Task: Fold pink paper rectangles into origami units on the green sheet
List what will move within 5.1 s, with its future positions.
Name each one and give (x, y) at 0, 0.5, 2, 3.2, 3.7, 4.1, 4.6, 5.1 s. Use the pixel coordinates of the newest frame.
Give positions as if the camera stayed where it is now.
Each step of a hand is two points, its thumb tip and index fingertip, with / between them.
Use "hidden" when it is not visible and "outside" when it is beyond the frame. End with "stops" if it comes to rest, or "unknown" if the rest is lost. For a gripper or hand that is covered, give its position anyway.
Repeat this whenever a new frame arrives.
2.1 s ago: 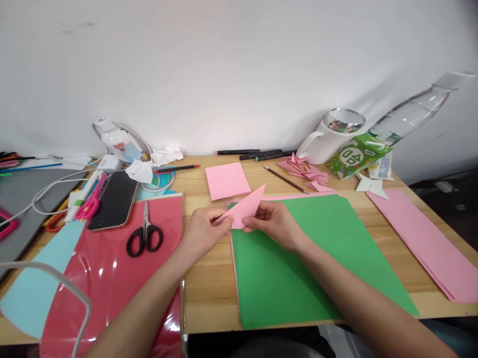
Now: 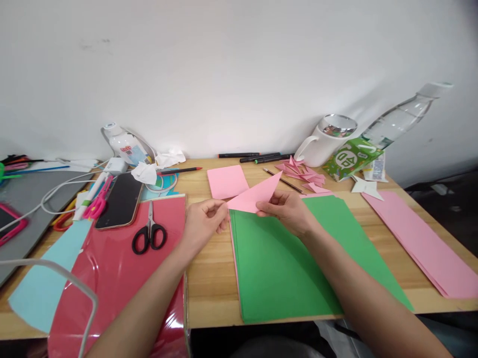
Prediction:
small pink paper square: (255, 197) (253, 197) (234, 212) (185, 178) (181, 184) (183, 184) (200, 191) (205, 192)
black-handled scissors: (150, 230) (150, 230) (150, 230) (165, 238) (199, 230) (205, 225) (248, 201) (252, 203)
left hand: (228, 204)/(230, 212) (224, 196)/(227, 205) (222, 200)/(224, 204) (178, 195)/(179, 191) (166, 182)/(173, 179) (171, 181)/(164, 178) (191, 185)/(179, 178) (231, 202)/(229, 206)
right hand: (257, 209)/(256, 200) (257, 207)/(257, 201) (249, 200)/(247, 205) (191, 228)/(191, 229) (198, 236)/(197, 231) (211, 231)/(198, 221) (232, 204)/(233, 196) (233, 212)/(238, 200)

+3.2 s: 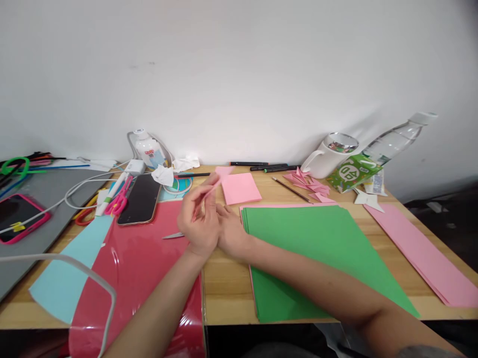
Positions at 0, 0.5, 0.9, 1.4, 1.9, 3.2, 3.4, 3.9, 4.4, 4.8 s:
small pink paper square: (218, 177) (211, 182) (211, 183) (223, 191) (226, 193) (212, 186) stops
black-handled scissors: (181, 236) (214, 230) (220, 225) (264, 203) (268, 205) (254, 227) stops
left hand: (212, 191)/(211, 188) (202, 179)/(202, 178) (204, 179)/(194, 177) (217, 185)/(205, 178) (250, 203)/(247, 207) (238, 201)/(241, 209) stops
right hand: (208, 227)/(207, 229) (214, 235)/(213, 230) (227, 230)/(215, 221) (253, 204)/(250, 198) (253, 212)/(254, 202) (246, 242)/(239, 231) (247, 242)/(240, 232) (244, 243)/(239, 232) (244, 244)/(242, 234) (243, 244)/(243, 236)

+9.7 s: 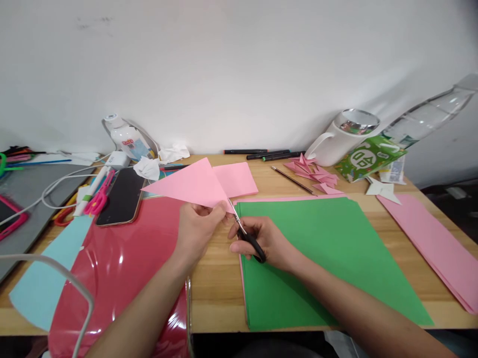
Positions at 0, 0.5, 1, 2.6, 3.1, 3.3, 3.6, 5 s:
small pink paper square: (196, 185) (204, 189) (204, 188) (193, 201) (206, 200) (189, 198) (212, 198) (247, 212)
black-handled scissors: (244, 231) (245, 230) (246, 228) hidden (181, 215) (177, 212) stops
left hand: (227, 205)/(229, 214) (235, 208)/(234, 221) (235, 207)/(233, 218) (250, 234)/(253, 252) (247, 230)/(258, 247) (243, 229)/(248, 257) (253, 226)/(253, 249) (248, 207)/(243, 188)

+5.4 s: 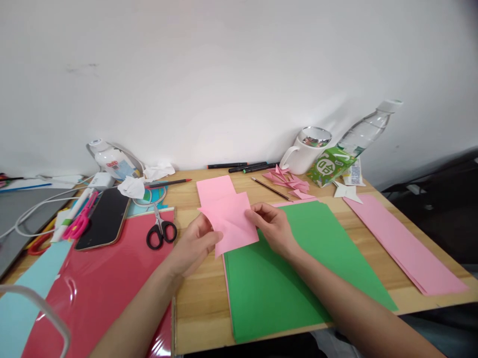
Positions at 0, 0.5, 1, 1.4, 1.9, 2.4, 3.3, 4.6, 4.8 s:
small pink paper square: (231, 223) (228, 224) (233, 228) (238, 230) (229, 247) (228, 240) (227, 244) (229, 239) (229, 239)
left hand: (229, 234)/(228, 214) (226, 228)/(226, 213) (224, 229)/(229, 226) (234, 244)/(236, 223) (237, 230)/(237, 231) (232, 224)/(231, 228) (233, 229)/(227, 235) (242, 238)/(239, 239) (242, 238)/(238, 239)
right hand: (246, 212)/(249, 218) (238, 222)/(237, 222) (247, 210)/(240, 211) (239, 223)/(239, 208) (236, 229)/(238, 209) (230, 237)/(235, 240) (236, 231)/(238, 229) (239, 221)/(242, 227) (239, 221)/(242, 227)

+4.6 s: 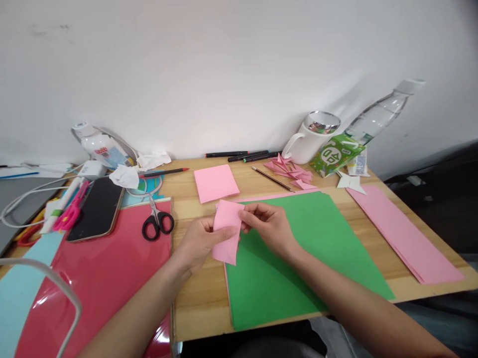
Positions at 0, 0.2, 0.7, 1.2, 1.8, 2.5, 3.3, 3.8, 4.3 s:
small pink paper square: (227, 231) (227, 231) (233, 223) (233, 222) (235, 223) (237, 223) (240, 220) (242, 219) (245, 219)
left hand: (241, 229)/(237, 230) (241, 230)/(236, 230) (244, 236)/(240, 235) (245, 239)/(240, 235) (237, 240)/(232, 230) (242, 240)/(232, 225) (235, 234)/(231, 208) (237, 234)/(240, 240) (232, 240)/(238, 241)
right hand: (238, 212)/(241, 218) (238, 212)/(241, 218) (244, 205)/(246, 208) (244, 206)/(246, 208) (247, 220)/(254, 210) (253, 223)/(253, 217) (260, 225)/(259, 222) (262, 222)/(259, 221) (265, 218)/(260, 217)

